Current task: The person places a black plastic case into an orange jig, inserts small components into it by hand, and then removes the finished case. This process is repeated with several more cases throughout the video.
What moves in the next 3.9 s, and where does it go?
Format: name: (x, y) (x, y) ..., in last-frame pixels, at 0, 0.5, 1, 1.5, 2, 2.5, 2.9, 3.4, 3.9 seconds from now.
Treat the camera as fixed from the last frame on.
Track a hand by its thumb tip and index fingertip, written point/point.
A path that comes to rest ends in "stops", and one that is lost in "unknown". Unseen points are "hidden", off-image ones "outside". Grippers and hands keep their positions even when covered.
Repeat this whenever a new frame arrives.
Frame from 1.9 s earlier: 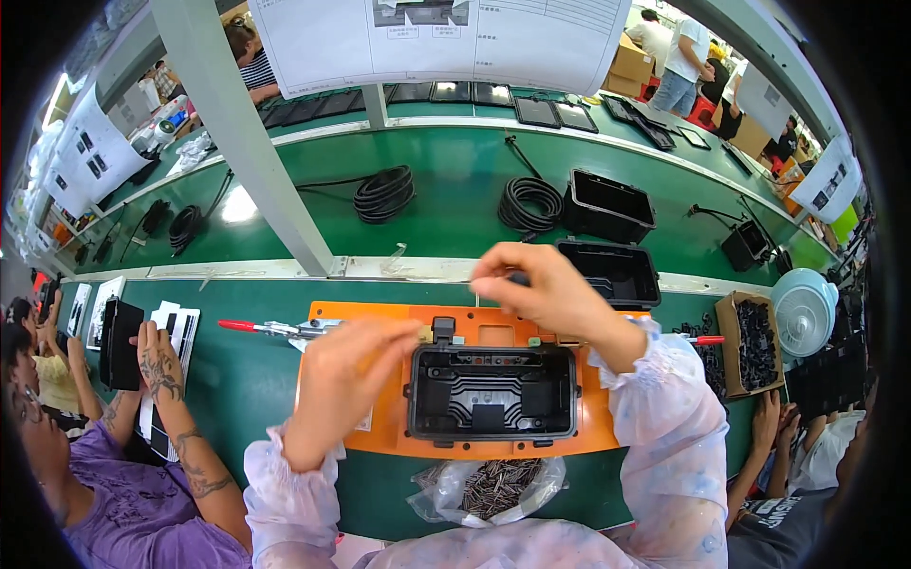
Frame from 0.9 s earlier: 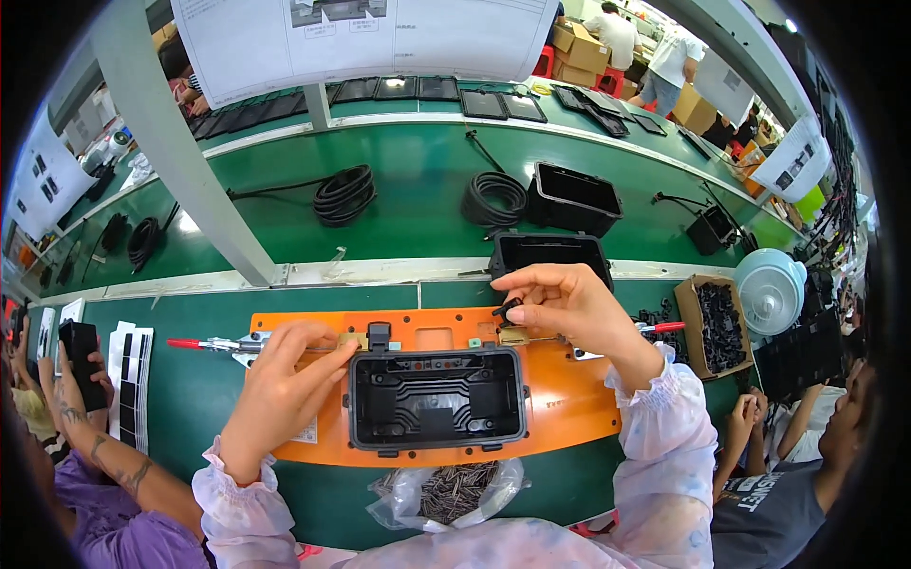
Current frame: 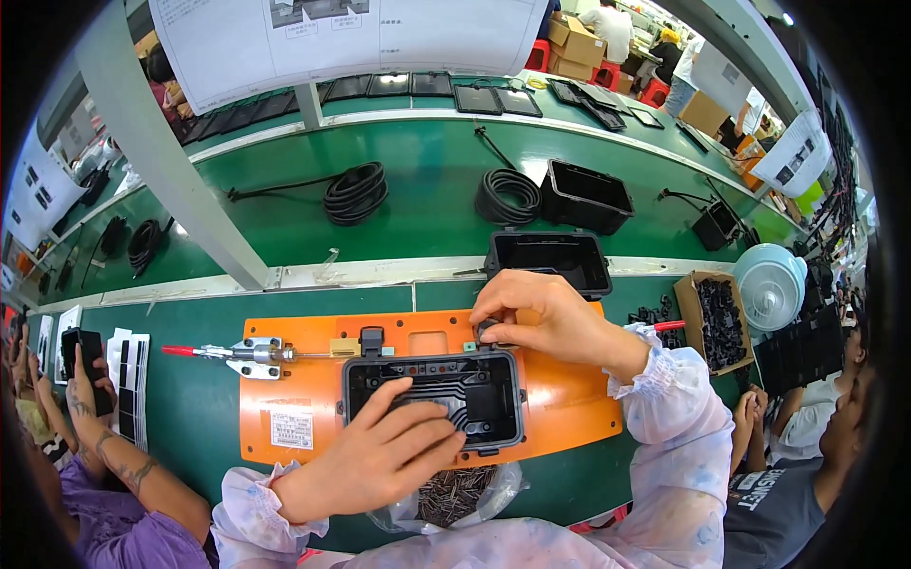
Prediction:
red-handled toggle clamp: (638, 329) (638, 329) (615, 335) (614, 331) (604, 333) (593, 334) stops
red-handled toggle clamp: (235, 354) (235, 354) (235, 354) (235, 354) (235, 354) (235, 354) (228, 354) (247, 358) (276, 350)
left hand: (432, 462)/(457, 443) (440, 390)/(455, 364) (471, 383)/(485, 350) (471, 381)/(477, 355) (475, 371)/(483, 357) (177, 317)/(152, 304) (148, 326)/(146, 310) (278, 356)/(274, 321) (271, 337)/(270, 308)
right hand: (485, 340)/(477, 319) (478, 342)/(460, 314) (676, 291)/(693, 277) (714, 257)/(692, 250) (539, 321)/(526, 297) (415, 380)/(379, 349) (414, 377)/(383, 353) (397, 377)/(374, 360) (565, 320)/(563, 298)

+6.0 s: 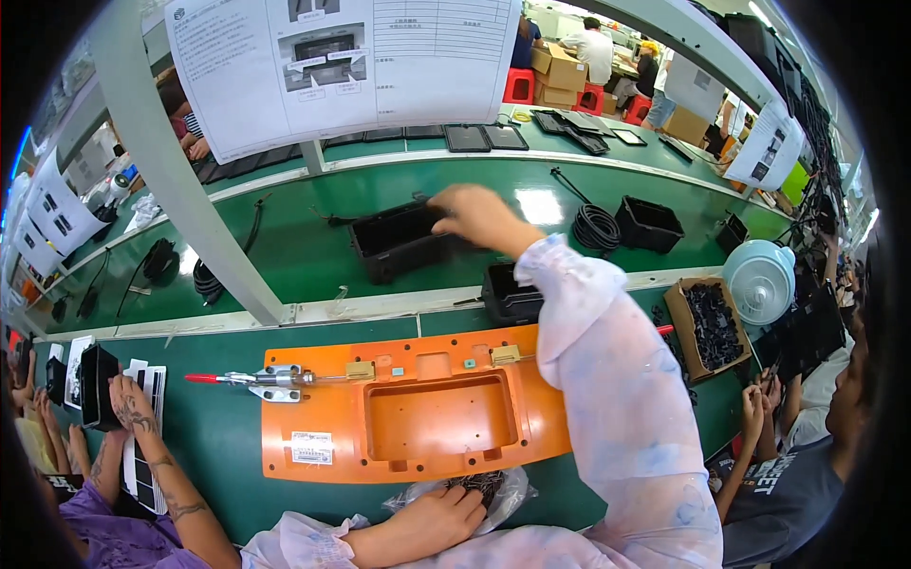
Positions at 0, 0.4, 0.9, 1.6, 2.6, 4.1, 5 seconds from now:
black plastic case: (410, 239) (543, 231) stops
black plastic case: (512, 293) (539, 291) (528, 239) (434, 361) (433, 417) (442, 417) (442, 417)
left hand: (462, 524)/(469, 512) (457, 522)/(464, 511) (462, 518)/(468, 508) (469, 521)/(470, 511) (466, 525)/(468, 514) (439, 368)/(444, 358) (468, 364)/(488, 357)
right hand: (436, 229)/(435, 212) (546, 277)/(536, 261) (572, 216)/(551, 196) (498, 304)/(466, 271) (460, 397)/(433, 363) (652, 400)/(662, 388) (646, 428)/(649, 423)

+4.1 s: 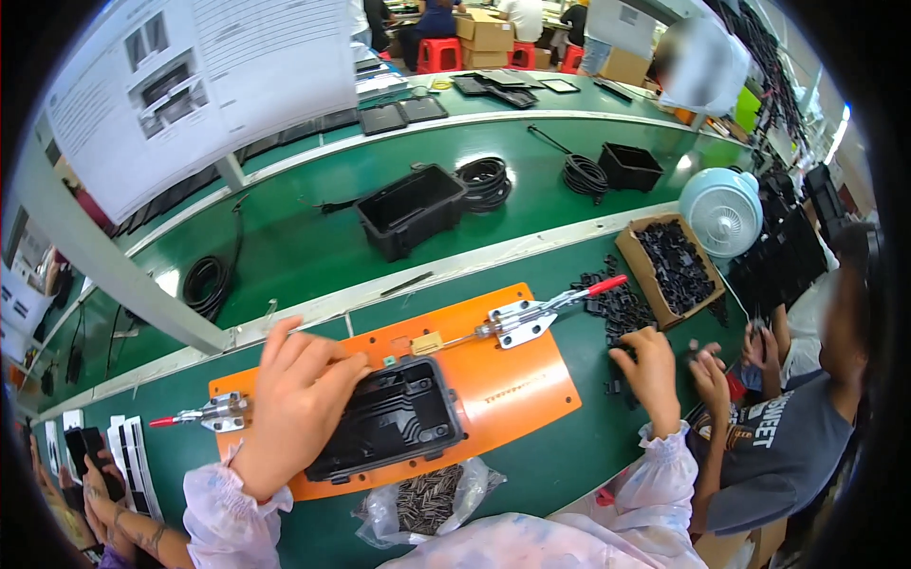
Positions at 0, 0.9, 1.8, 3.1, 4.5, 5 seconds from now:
small black latch clip: hidden (605, 390) (402, 304) (308, 378) stops
small black latch clip: hidden hidden (436, 290) (373, 300) (422, 306) (428, 307)
left hand: (357, 373)/(357, 362) (390, 362)/(407, 351) (253, 361)/(255, 339) (302, 421)/(314, 391) (303, 397)/(306, 383) (304, 400)/(306, 388)
right hand: (616, 355)/(625, 340) (614, 387)/(617, 380) (412, 317)/(390, 299) (375, 307)/(354, 308) (417, 318)/(407, 310) (423, 319)/(413, 312)

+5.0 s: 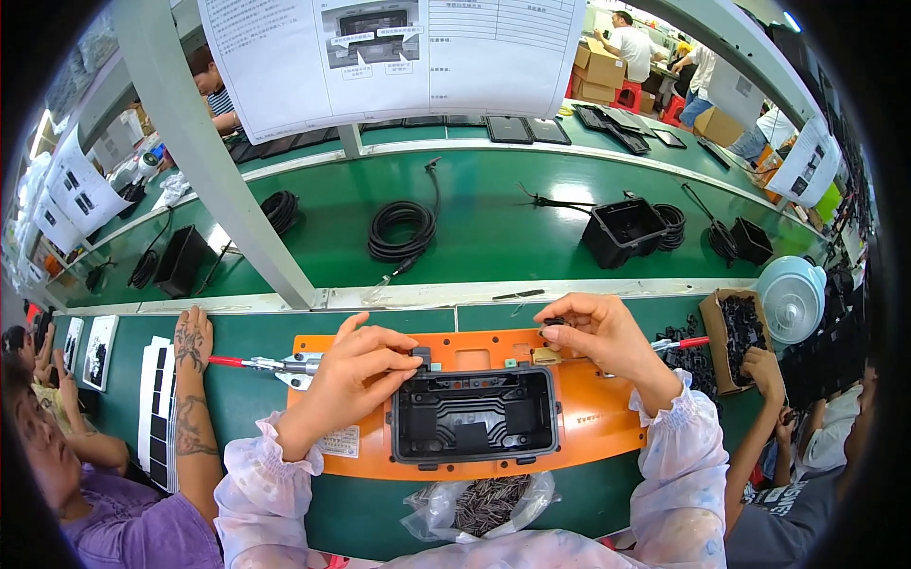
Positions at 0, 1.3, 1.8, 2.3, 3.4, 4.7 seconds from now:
small black latch clip: (552, 321) (552, 323) (553, 324) (553, 324) (524, 347) (533, 352)
red-handled toggle clamp: (660, 346) (660, 346) (660, 346) (660, 346) (660, 346) (641, 355)
left hand: (405, 378)/(414, 366) (417, 367)/(421, 337) (412, 379)/(415, 353) (416, 402)/(420, 368) (425, 393)/(442, 372) (519, 392)/(536, 368)
right hand: (546, 331)/(536, 322) (546, 329)/(539, 321) (551, 331)/(541, 320) (556, 325)/(537, 308) (513, 354)/(501, 332) (680, 275)/(663, 288)

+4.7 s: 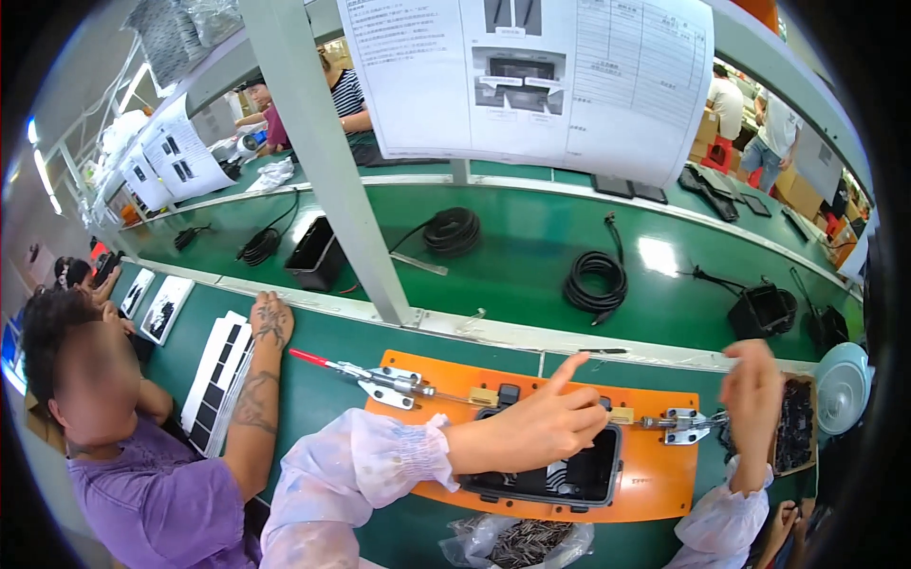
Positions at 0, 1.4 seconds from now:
red-handled toggle clamp: (697, 421) (674, 421)
left hand: (580, 440)/(601, 420) (256, 326)/(264, 299)
right hand: (746, 348)/(729, 359) (495, 436)/(486, 407)

